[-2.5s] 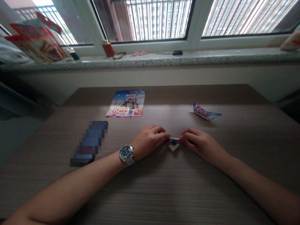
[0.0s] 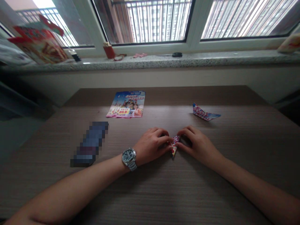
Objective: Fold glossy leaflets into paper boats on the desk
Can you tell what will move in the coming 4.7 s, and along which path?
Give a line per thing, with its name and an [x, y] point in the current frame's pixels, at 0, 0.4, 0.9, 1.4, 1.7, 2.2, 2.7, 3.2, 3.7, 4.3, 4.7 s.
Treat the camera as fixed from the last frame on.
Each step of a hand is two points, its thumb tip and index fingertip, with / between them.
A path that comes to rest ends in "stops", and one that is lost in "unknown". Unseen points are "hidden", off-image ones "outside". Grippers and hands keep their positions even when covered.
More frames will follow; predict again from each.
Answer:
small folded glossy leaflet: [174, 145] [174, 144] [174, 140] [173, 140] [172, 140] [172, 140] [172, 139] [171, 140] [171, 143] [174, 143] [175, 142]
left hand: [173, 148]/[175, 141] [173, 148]/[172, 139] [170, 142]/[173, 136] [168, 138]/[172, 135] [167, 137]/[171, 134] [167, 136]/[172, 134] [166, 136]/[170, 133] [167, 136]/[170, 134] [169, 138]/[170, 137] [173, 143]/[174, 134] [171, 142]/[171, 139]
right hand: [177, 143]/[178, 138] [178, 144]/[180, 139] [180, 142]/[183, 139] [181, 139]/[181, 139] [181, 140]/[181, 141] [182, 138]/[180, 143] [184, 136]/[178, 142] [183, 140]/[181, 144] [181, 140]/[178, 142] [178, 141]/[178, 145] [178, 142]/[177, 144]

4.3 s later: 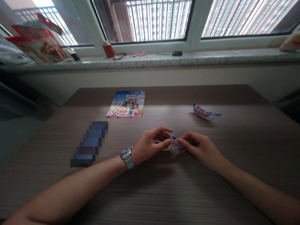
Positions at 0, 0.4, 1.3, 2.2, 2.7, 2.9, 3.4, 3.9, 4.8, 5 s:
left hand: [174, 143]/[174, 134] [171, 141]/[171, 138] [173, 142]/[174, 138] [174, 143]/[173, 141] [172, 139]/[172, 138] [172, 139]/[171, 139] [172, 138]/[169, 143] [174, 146]/[174, 145] [175, 147]/[172, 146] [176, 149]/[173, 148]
right hand: [179, 141]/[178, 145] [178, 142]/[177, 144] [180, 138]/[181, 140] [179, 140]/[178, 143] [182, 137]/[181, 140] [182, 137]/[181, 140] [181, 138]/[180, 141] [179, 140]/[179, 145] [176, 147]/[177, 151] [176, 148]/[177, 152]

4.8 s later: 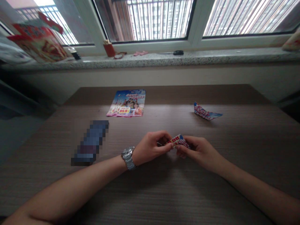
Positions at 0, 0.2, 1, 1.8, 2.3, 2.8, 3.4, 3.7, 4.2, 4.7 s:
left hand: [176, 146]/[173, 145] [176, 149]/[174, 148] [174, 144]/[172, 146] [175, 148]/[173, 148] [174, 145]/[174, 143] [172, 140]/[171, 145] [171, 140]/[170, 144] [173, 142]/[173, 142] stops
right hand: [176, 147]/[177, 150] [177, 148]/[178, 151] [182, 145]/[177, 149] [180, 146]/[175, 142] [182, 141]/[180, 142] stops

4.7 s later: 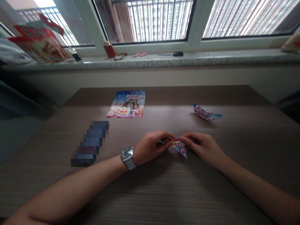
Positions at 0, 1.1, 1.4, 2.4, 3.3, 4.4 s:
small folded glossy leaflet: [178, 144] [180, 143] [177, 140] [175, 141] stops
left hand: [172, 144]/[174, 140] [172, 146]/[178, 143] [170, 143]/[176, 139] [173, 148]/[173, 141] [174, 148]/[177, 134] [169, 144]/[177, 134]
right hand: [181, 139]/[179, 143] [183, 137]/[177, 138] [183, 142]/[177, 136] [181, 146]/[176, 141] [177, 145]/[175, 136] [178, 143]/[174, 134]

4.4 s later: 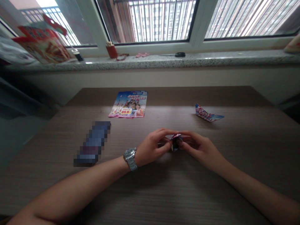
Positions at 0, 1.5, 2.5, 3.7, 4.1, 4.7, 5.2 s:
small folded glossy leaflet: [176, 141] [174, 140] [175, 143] [174, 147] [173, 154] [175, 146] [176, 149]
left hand: [172, 145]/[179, 135] [176, 146]/[177, 139] [174, 140]/[174, 140] [174, 143]/[174, 144] [176, 146]/[174, 148] [174, 140]/[174, 142] [175, 144]/[172, 147]
right hand: [181, 144]/[176, 135] [177, 148]/[179, 138] [178, 151]/[175, 147] [178, 151]/[177, 154] [176, 153]/[175, 159] [180, 146]/[178, 152] [180, 146]/[177, 148]

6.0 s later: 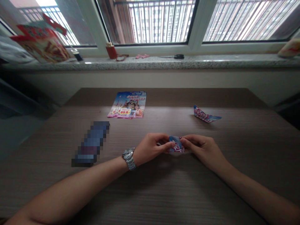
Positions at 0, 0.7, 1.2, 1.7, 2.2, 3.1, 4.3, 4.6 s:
left hand: [175, 144]/[174, 145] [173, 147]/[174, 147] [176, 151]/[175, 147] [173, 149]/[172, 147] [174, 147]/[174, 145] [171, 143]/[173, 142] [166, 143]/[168, 142] [170, 148]/[170, 144]
right hand: [181, 141]/[178, 144] [177, 147]/[175, 148] [179, 144]/[178, 147] [178, 147]/[175, 146] [180, 146]/[177, 146] [181, 144]/[178, 145] [184, 147]/[179, 145] [182, 149]/[177, 145]

